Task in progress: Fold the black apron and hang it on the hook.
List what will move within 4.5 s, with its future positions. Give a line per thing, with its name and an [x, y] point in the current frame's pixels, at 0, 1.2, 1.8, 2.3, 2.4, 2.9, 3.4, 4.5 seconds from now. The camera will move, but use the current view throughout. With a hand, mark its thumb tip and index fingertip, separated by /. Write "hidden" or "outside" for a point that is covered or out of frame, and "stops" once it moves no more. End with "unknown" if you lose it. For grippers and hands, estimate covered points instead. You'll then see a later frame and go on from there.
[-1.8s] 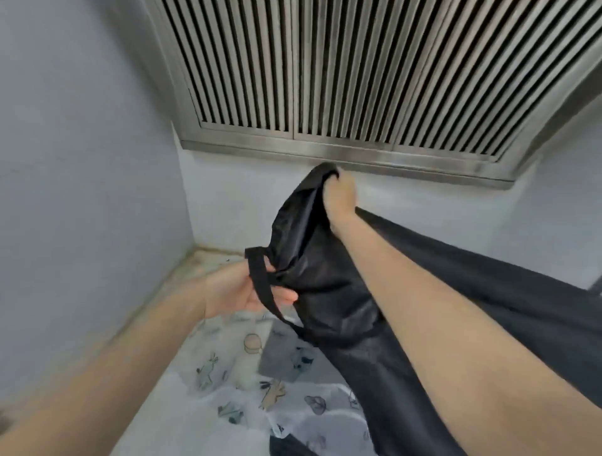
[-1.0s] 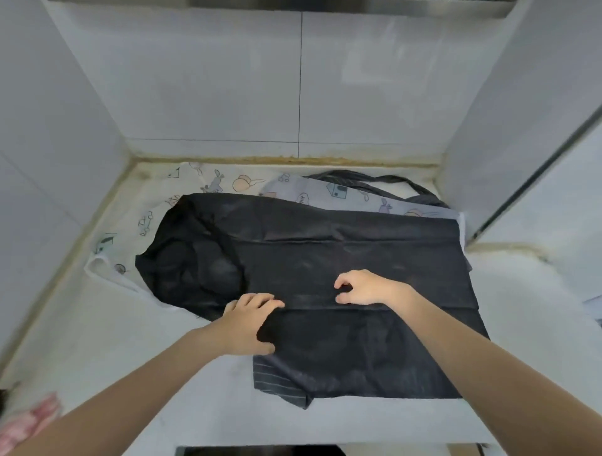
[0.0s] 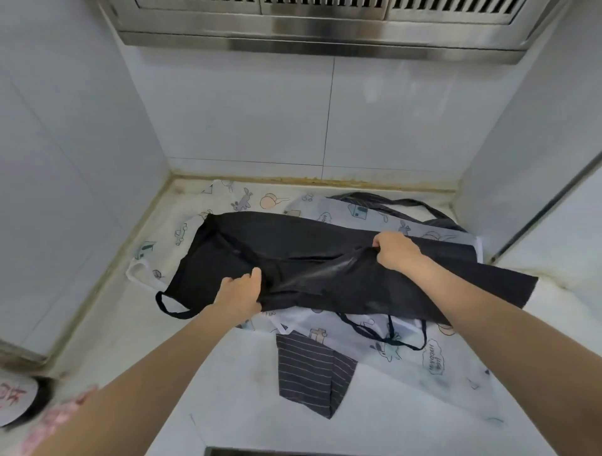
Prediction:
black apron with gold lettering: [329, 268] [321, 284] [323, 287] [329, 286] [325, 283] [321, 278] [352, 243] [353, 282]
left hand: [263, 296]/[260, 277] [252, 305]/[247, 303] [319, 275]/[313, 279] [322, 297]/[331, 272] [326, 336]/[330, 296] [294, 311]/[300, 308] [266, 196]/[276, 197] [287, 339]/[294, 330]
right hand: [385, 253]/[374, 250] [356, 322]/[342, 295] [356, 274]/[362, 280] [403, 255]/[399, 247] [396, 274]/[394, 264] [418, 334]/[397, 303] [423, 199]/[412, 198] [453, 336]/[440, 321]

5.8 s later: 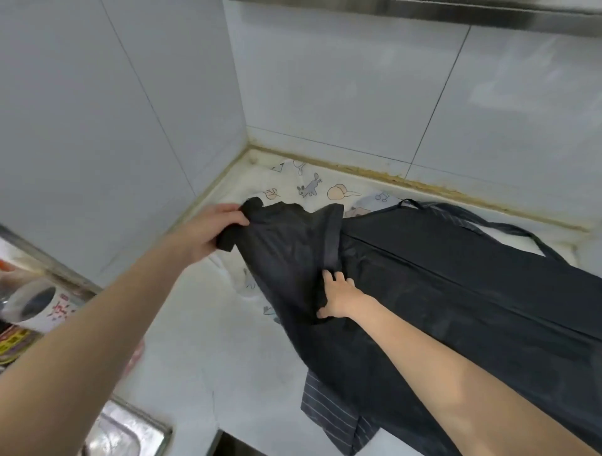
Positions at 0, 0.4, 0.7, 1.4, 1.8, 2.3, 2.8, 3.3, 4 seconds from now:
black apron with gold lettering: [404, 296] [405, 316] [407, 319] [404, 310] [416, 311] [404, 331] [370, 336] [371, 335] [388, 349]
left hand: [247, 226]/[253, 221] [216, 248]/[200, 229] [310, 274]/[317, 251] [407, 244]/[417, 227] [428, 238]/[449, 209] [415, 268]/[416, 264] [375, 288]/[371, 279] [343, 314]/[336, 305] [374, 334]/[371, 336]
right hand: [317, 313]/[324, 268] [328, 304]/[334, 274] [365, 328]/[357, 291] [502, 285]/[506, 253] [518, 253]/[518, 241] [533, 333]/[552, 324] [516, 346]/[523, 341] [500, 382]/[492, 383] outside

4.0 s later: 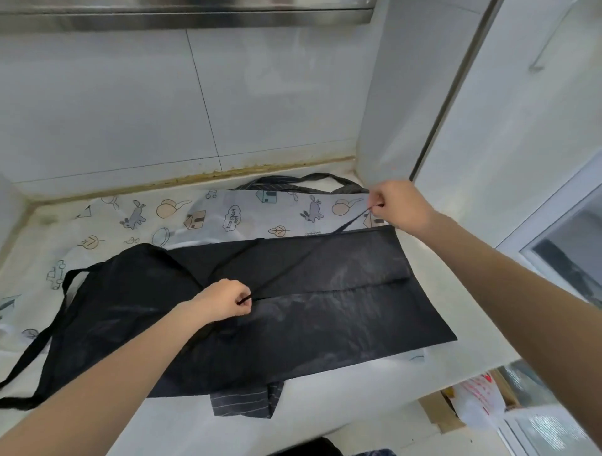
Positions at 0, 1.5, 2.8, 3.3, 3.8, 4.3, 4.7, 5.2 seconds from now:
black apron with gold lettering: [259, 310] [244, 311] [259, 309] [253, 293] [251, 325] [262, 322] [265, 321] [273, 322]
left hand: [248, 308]/[247, 310] [213, 287]/[207, 296] [217, 245]/[217, 246] [203, 228]/[203, 226] [205, 321]/[198, 322] [228, 369]/[222, 352] [230, 362]/[225, 352] [230, 363]/[240, 348]
right hand: [378, 204]/[369, 206] [328, 191]/[327, 194] [319, 229]/[324, 235] [340, 218]/[339, 224] [365, 274]/[362, 278] [360, 320]/[351, 312] [318, 332]/[310, 324] [337, 334]/[327, 334]

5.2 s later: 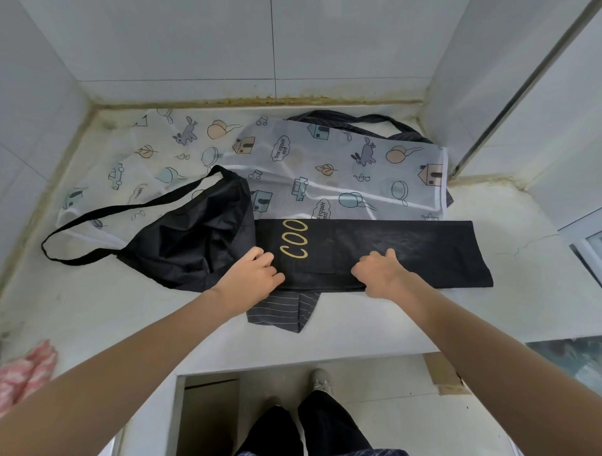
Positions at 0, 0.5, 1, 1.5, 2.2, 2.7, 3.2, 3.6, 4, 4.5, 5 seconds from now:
black apron with gold lettering: [310, 254] [320, 246] [319, 248] [323, 247] [311, 247] [316, 249] [306, 252] [314, 248] [308, 245] [298, 247] [283, 188]
left hand: [267, 281]/[277, 270] [284, 275]/[285, 260] [238, 265]/[246, 254] [211, 208]/[218, 202] [93, 197]/[102, 198] [153, 263]/[142, 270] [129, 244]/[130, 208] [155, 229]/[161, 215] [130, 231]/[132, 222] [246, 231]/[251, 209] [212, 125]/[207, 117]
right hand: [372, 277]/[360, 276] [330, 283]/[327, 280] [272, 271]/[255, 227] [273, 274]/[270, 232] [273, 277]/[249, 224] [271, 275]/[251, 225] [270, 277]/[254, 225] [264, 263]/[253, 224] [264, 267]/[253, 221] [321, 231]/[308, 206] [349, 208]/[351, 203]

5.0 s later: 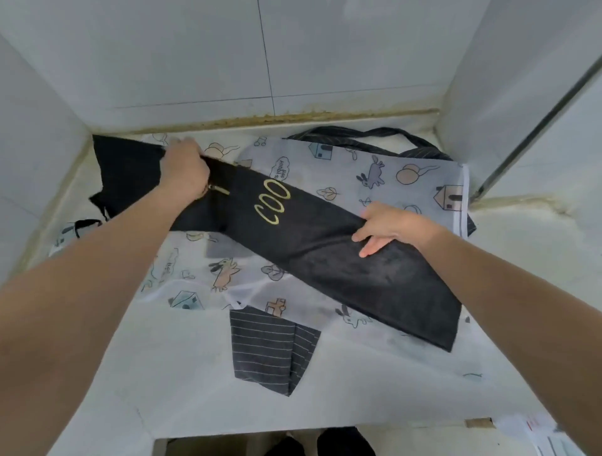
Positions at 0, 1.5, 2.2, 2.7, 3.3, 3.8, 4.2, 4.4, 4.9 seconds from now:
black apron with gold lettering: [277, 221] [284, 265] [274, 283] [273, 283] [262, 265] [263, 263] [260, 263] [260, 259] [257, 258]
left hand: [197, 158]/[194, 148] [304, 375]/[310, 365] [270, 436]/[291, 405] [271, 405]/[282, 401] [276, 379]/[266, 399] [258, 366]/[263, 378] [290, 356]/[292, 321] [292, 359]/[305, 316] [266, 371]/[277, 323]
right hand: [352, 241]/[355, 234] [414, 350]/[363, 335] [371, 385]/[310, 367] [371, 380]/[339, 342] [337, 330]/[354, 341] [339, 324]/[352, 338] [334, 313]/[356, 334] [336, 312]/[356, 336] [348, 322]/[330, 299]

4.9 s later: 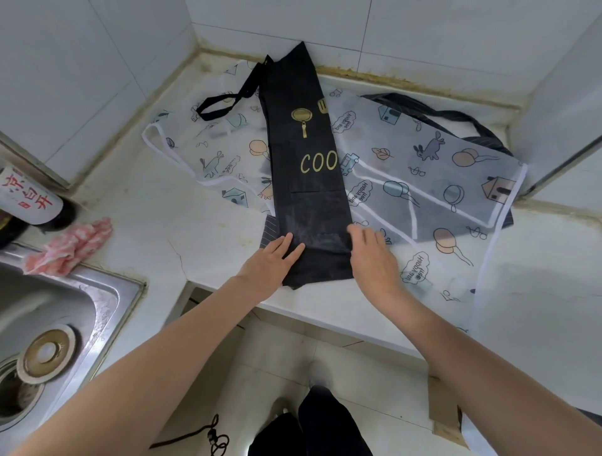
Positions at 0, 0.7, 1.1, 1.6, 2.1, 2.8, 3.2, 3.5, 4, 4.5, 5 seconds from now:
black apron with gold lettering: [306, 174] [304, 162] [304, 162] [302, 162] [303, 160] [295, 143] [289, 148] [290, 151] [291, 149] [293, 134] [290, 137]
left hand: [282, 269]/[303, 235] [285, 267]/[298, 227] [277, 240]/[274, 243] [274, 229]/[261, 220] [296, 250]/[308, 210] [274, 197]/[267, 202] [262, 199]/[250, 196] [276, 212]/[290, 182] [254, 203]/[274, 182] [255, 180]/[264, 174] [261, 178]/[258, 181]
right hand: [363, 253]/[355, 229] [344, 248]/[332, 235] [339, 234]/[338, 232] [338, 215]/[348, 229] [354, 233]/[328, 203] [335, 191]/[333, 196] [327, 200]/[328, 204] [324, 204]/[329, 196] [332, 213]/[311, 182] [317, 184]/[319, 180] [319, 170]/[328, 176]

